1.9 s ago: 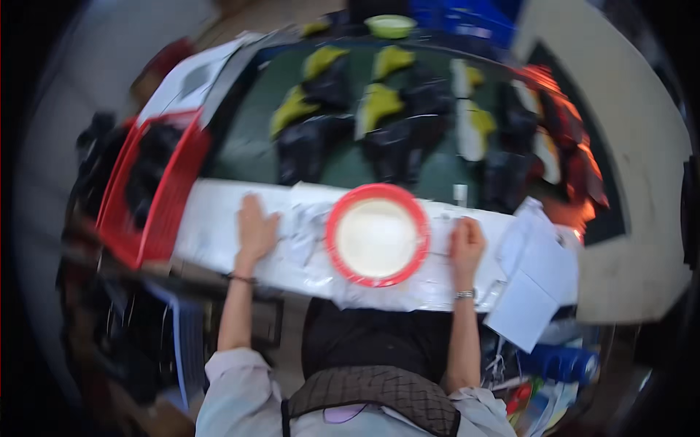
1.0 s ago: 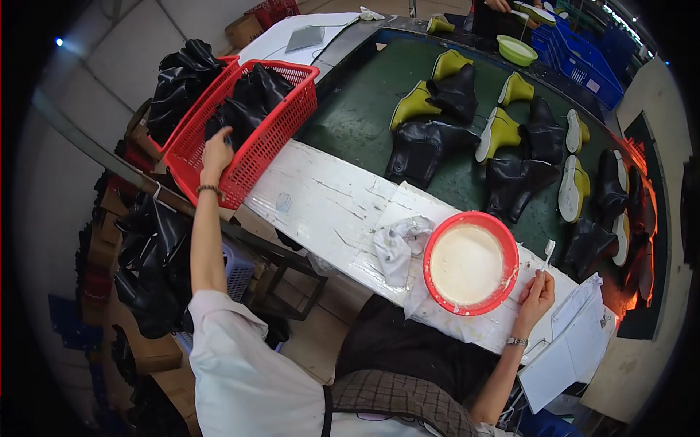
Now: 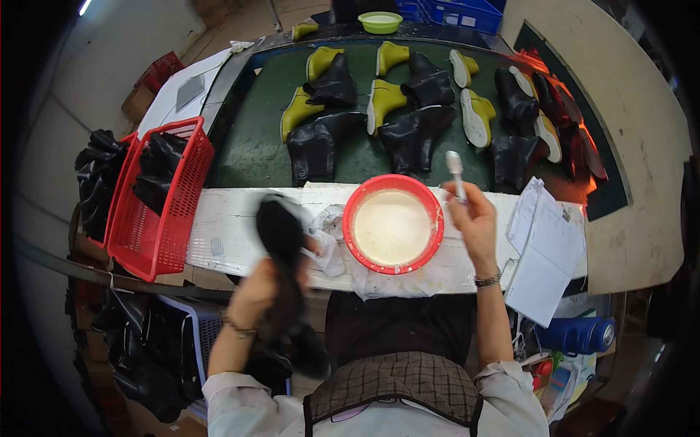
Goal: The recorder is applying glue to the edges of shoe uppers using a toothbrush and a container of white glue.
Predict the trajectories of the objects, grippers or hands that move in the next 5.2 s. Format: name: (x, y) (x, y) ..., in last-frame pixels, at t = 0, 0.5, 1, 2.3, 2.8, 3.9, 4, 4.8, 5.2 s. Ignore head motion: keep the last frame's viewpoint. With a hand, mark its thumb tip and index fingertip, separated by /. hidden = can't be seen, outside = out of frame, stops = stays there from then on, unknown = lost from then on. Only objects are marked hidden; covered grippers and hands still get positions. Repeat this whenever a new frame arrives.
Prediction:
white and purple toothbrush: (457, 177) (407, 219) (423, 216) (445, 222) (373, 271) (421, 184) (420, 181) (390, 265) (416, 223)
black leather shoe upper: (284, 273) (367, 310) (344, 278) (328, 210) (327, 197) (364, 224) (364, 226) (318, 174) (272, 230)
left hand: (266, 273)/(304, 248) (371, 323)/(380, 280) (346, 266)/(345, 263) (321, 187)/(316, 177) (356, 263)/(298, 186) (348, 284)/(340, 235) (348, 286)/(341, 238) (336, 230)/(311, 198) (273, 294)/(260, 236)
right hand: (451, 204)/(446, 188) (405, 238)/(415, 233) (437, 218)/(438, 212) (385, 251)/(390, 224) (352, 266)/(350, 248) (441, 199)/(444, 188) (441, 193)/(445, 182) (413, 269)/(412, 253) (427, 219)/(432, 218)

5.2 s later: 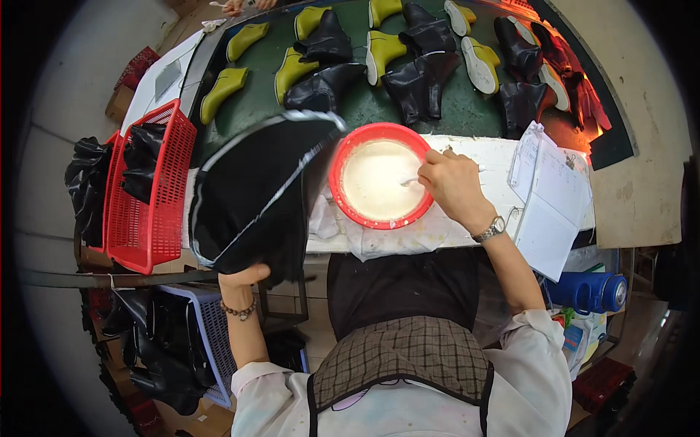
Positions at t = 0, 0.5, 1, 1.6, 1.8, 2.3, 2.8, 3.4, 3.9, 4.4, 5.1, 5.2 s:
white and purple toothbrush: (413, 181) (381, 179) (371, 179) (388, 179) (371, 191) (326, 207) (385, 173) (446, 127) (452, 132) (448, 129) (437, 128) (436, 129)
black leather shoe upper: (260, 202) (319, 250) (330, 255) (357, 266) (367, 278) (386, 269) (353, 255) (229, 117) (229, 98) stops
black leather shoe upper: (139, 180) (139, 180) (139, 180) (139, 180) (139, 180) (139, 180) (139, 180) (139, 180) (139, 180) (129, 168) (117, 153) (116, 148)
left hand: (269, 272)/(248, 211) (293, 279)/(276, 213) (310, 279)/(298, 207) (302, 274)/(326, 213) (308, 292)/(345, 229) (318, 313)/(371, 253) (293, 301)/(334, 228) (206, 144)/(226, 130) (176, 113)/(177, 104) (141, 188)/(137, 174) (92, 164)/(84, 153) (92, 158)/(86, 151)
right hand: (425, 176)/(430, 175) (408, 179)/(405, 167) (395, 179)/(389, 166) (411, 175)/(409, 164) (398, 182)/(393, 170) (356, 195)/(348, 179) (402, 169)/(398, 154) (449, 146)/(449, 139) (454, 146)/(451, 143) (448, 146)/(447, 142) (436, 146)/(435, 143) (436, 147)/(435, 144)

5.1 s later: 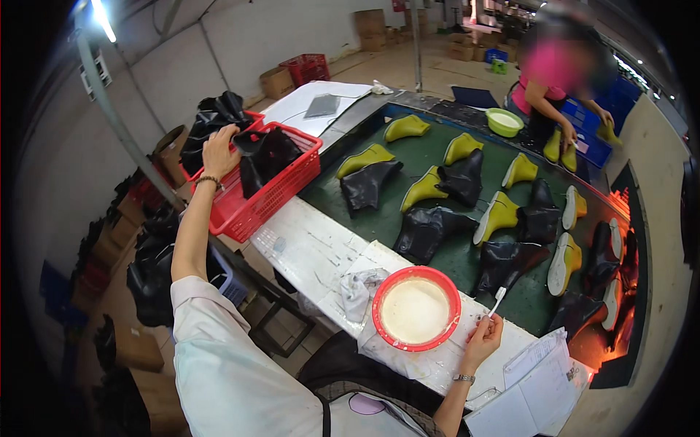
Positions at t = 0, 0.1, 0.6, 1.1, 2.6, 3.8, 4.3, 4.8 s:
white and purple toothbrush: (495, 304) (494, 303) (492, 296) (497, 294) (495, 301) (496, 302) (488, 294) (487, 292)
black leather shoe upper: (367, 184) (367, 184) (367, 184) (367, 184) (372, 185) (423, 162) stops
black leather shoe upper: (262, 156) (265, 155) (339, 215) (324, 213) (240, 183) (255, 175) (240, 169) (320, 261)
left hand: (239, 143)/(238, 130) (243, 143)/(241, 133) (322, 221)/(321, 211) (301, 209)/(302, 200) (365, 198)/(358, 205) (251, 170)/(258, 162) (209, 172)/(212, 162) (306, 256)/(313, 236)

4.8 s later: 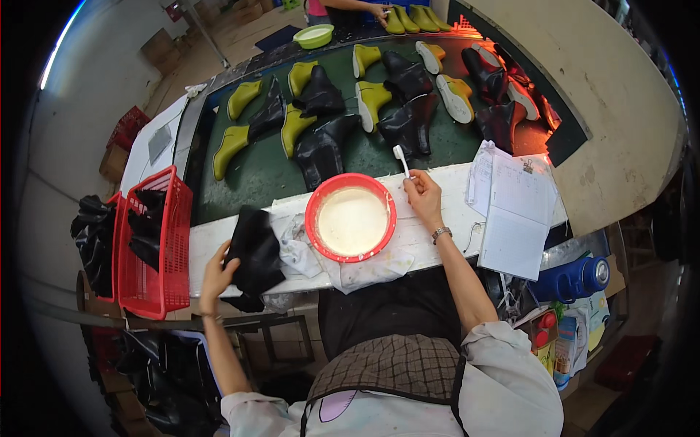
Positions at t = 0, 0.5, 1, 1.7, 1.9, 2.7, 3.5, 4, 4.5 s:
white and purple toothbrush: (402, 163) (380, 206) (398, 198) (385, 200) (397, 209) (362, 243) (326, 254) (301, 270) (370, 209)
black leather shoe upper: (255, 257) (261, 229) (260, 285) (345, 284) (329, 283) (305, 270) (296, 207) (278, 207) (289, 219)
left hand: (239, 263)/(230, 242) (287, 222)/(239, 198) (245, 234)/(292, 237) (346, 266)/(349, 253) (332, 262)/(333, 253) (304, 236)/(307, 228) (308, 275)/(258, 202) (311, 255)/(249, 212) (307, 265)/(256, 221)
right hand: (405, 181)/(406, 175) (391, 203)/(392, 199) (407, 207)/(411, 198) (388, 218)/(389, 201) (413, 214)/(414, 209) (382, 239)/(376, 228) (316, 257)/(291, 243) (297, 263)/(293, 243) (384, 209)/(386, 205)

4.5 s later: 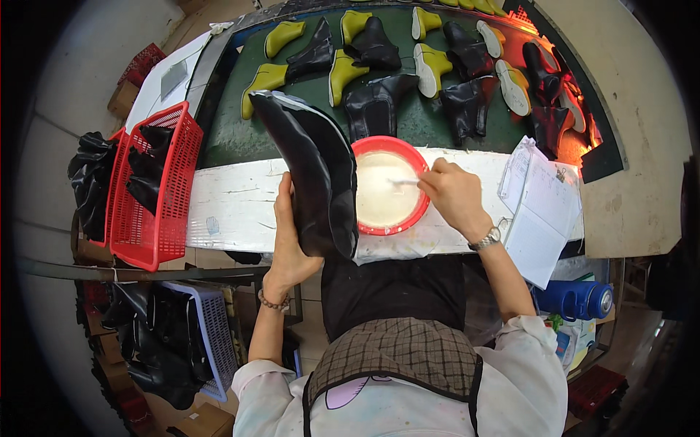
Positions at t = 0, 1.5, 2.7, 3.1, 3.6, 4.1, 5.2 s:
white and purple toothbrush: (408, 181) (385, 191) (377, 184) (408, 188) (358, 186) (370, 119) (451, 142)
black leather shoe upper: (317, 177) (315, 137) (325, 233) (313, 232) (347, 247) (334, 235) (301, 102)
black leather shoe upper: (143, 190) (143, 190) (143, 190) (143, 190) (143, 190) (143, 190) (136, 178)
left hand: (332, 233)/(282, 175) (332, 203)/(274, 142) (260, 278)/(282, 236) (248, 278)/(265, 227) (280, 291)/(315, 245) (277, 278)/(302, 239) (153, 197)/(155, 198)
right hand: (423, 185)/(426, 181) (414, 195)/(413, 179) (410, 178)/(406, 164) (423, 191)/(422, 180) (388, 180)/(383, 171) (400, 131)/(394, 126) (453, 158)/(445, 161)

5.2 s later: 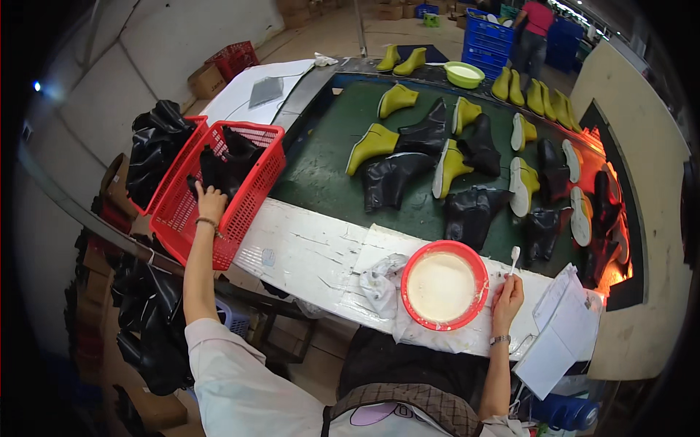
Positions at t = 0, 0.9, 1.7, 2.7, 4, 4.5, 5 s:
white and purple toothbrush: (514, 262) (483, 285) (475, 284) (451, 291) (481, 284) (474, 293) (462, 305)
black leather shoe upper: (212, 175) (412, 356) (381, 329) (431, 282) (433, 279) (431, 270) (443, 255)
left hand: (220, 199)/(221, 201) (409, 349)/(427, 333) (387, 305)/(385, 308) (425, 238)/(408, 217) (389, 314)/(404, 276) (400, 319)/(397, 277) (412, 296)/(403, 255)
right hand: (511, 277)/(504, 278) (432, 321)/(440, 295) (486, 293)/(487, 286) (425, 308)/(434, 292) (492, 295)/(494, 288) (487, 305)/(492, 296) (477, 316)/(483, 305)

